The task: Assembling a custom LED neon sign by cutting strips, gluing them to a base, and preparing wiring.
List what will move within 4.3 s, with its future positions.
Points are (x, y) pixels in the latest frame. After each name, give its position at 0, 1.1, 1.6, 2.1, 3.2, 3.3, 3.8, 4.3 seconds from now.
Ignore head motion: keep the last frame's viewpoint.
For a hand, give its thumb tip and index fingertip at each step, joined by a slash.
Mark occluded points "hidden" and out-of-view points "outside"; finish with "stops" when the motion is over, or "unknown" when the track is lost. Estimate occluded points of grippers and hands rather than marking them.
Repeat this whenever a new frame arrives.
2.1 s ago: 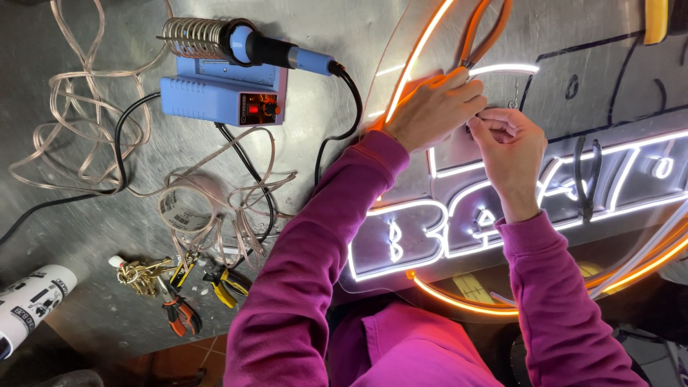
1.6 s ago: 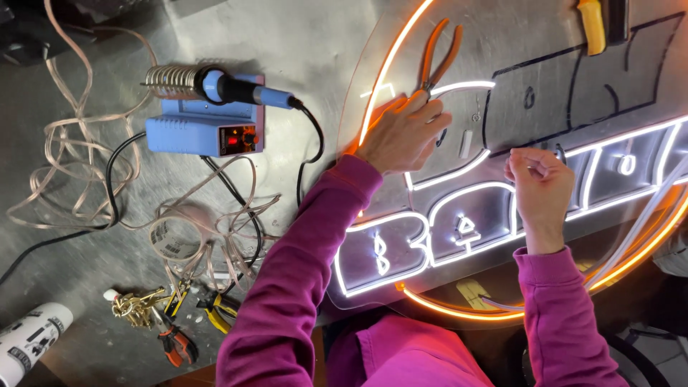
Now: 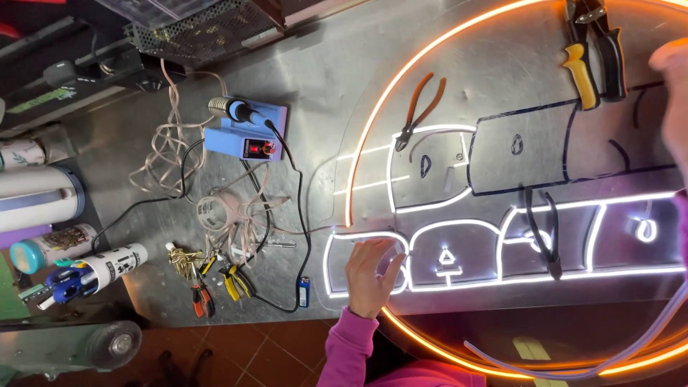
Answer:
small glue bottle with yellow nozzle: hidden (460, 161) (456, 163) (489, 149) (500, 146) stops
short white LED strip piece: (386, 261) (375, 267) (375, 266) (403, 193) (411, 167) stops
left hand: (403, 257)/(395, 243) (390, 264)/(382, 250) (391, 263)/(383, 249) (415, 193)/(410, 179) (419, 166)/(418, 156) stops
right hand: (635, 74)/(637, 81) (468, 159)/(442, 155) (462, 161)/(438, 156) (478, 159)/(478, 135) (484, 153)/(502, 131) (483, 152)/(501, 130) (482, 156)/(502, 125) (485, 161)/(509, 123)

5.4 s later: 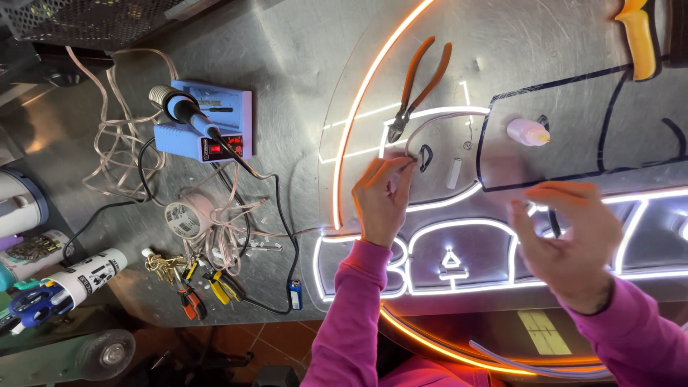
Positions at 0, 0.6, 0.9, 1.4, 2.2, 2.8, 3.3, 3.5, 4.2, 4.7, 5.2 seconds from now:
short white LED strip piece: (402, 174) (419, 163) (417, 162) (418, 161) (416, 163) (410, 165) (421, 156) (430, 155) stops
left hand: (416, 168)/(412, 161) (417, 161)/(414, 162) (416, 160)/(415, 162) (416, 161)/(414, 161) (413, 162)/(410, 164) (407, 171)/(405, 171) (422, 160)/(420, 160) (426, 158)/(426, 158) (429, 153)/(428, 153) (426, 157)/(424, 156) (426, 159)/(425, 158)
right hand: (513, 201)/(530, 192) (429, 165)/(430, 159) (426, 165)/(426, 163) (425, 161)/(425, 162) (423, 159)/(426, 156) (423, 169)/(425, 160) (476, 245)/(480, 237) (493, 281)/(497, 274) (490, 307)/(493, 299) (498, 305)/(503, 298) (499, 301)/(504, 293)

